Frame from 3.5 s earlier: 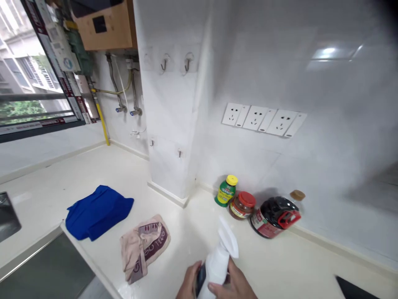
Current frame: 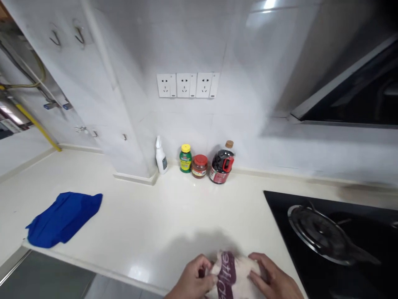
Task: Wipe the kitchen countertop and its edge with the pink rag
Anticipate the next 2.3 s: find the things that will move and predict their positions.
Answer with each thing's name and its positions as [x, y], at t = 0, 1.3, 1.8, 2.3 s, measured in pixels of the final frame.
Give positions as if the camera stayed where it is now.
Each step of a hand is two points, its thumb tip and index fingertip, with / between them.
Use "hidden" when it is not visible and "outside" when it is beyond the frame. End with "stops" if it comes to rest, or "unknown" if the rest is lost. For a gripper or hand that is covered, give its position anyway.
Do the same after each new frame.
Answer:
pink rag with purple print: [231, 275] [253, 196] [238, 226] [263, 232]

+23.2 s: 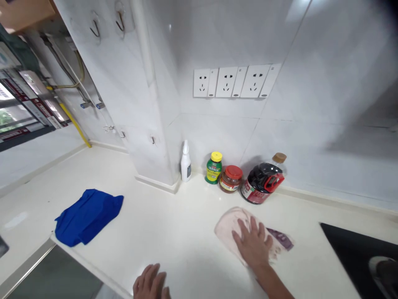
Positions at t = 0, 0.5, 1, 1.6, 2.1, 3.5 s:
pink rag with purple print: [250, 236] [212, 202] [183, 210] [168, 213] [143, 201] [151, 213]
right hand: [235, 232]/[239, 222] [210, 193]/[211, 189] [177, 209]/[177, 206] [163, 211]/[164, 206] [135, 194]/[139, 187] [137, 218]/[143, 206]

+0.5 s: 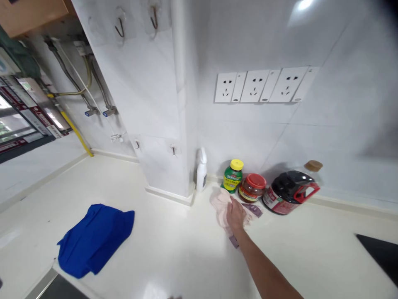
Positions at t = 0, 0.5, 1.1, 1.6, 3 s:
pink rag with purple print: [232, 213] [202, 225] [187, 229] [156, 216] [167, 229]
right hand: [230, 204]/[229, 198] [196, 224]/[194, 220] [181, 227]/[181, 221] [147, 208]/[150, 200] [152, 237]/[157, 222]

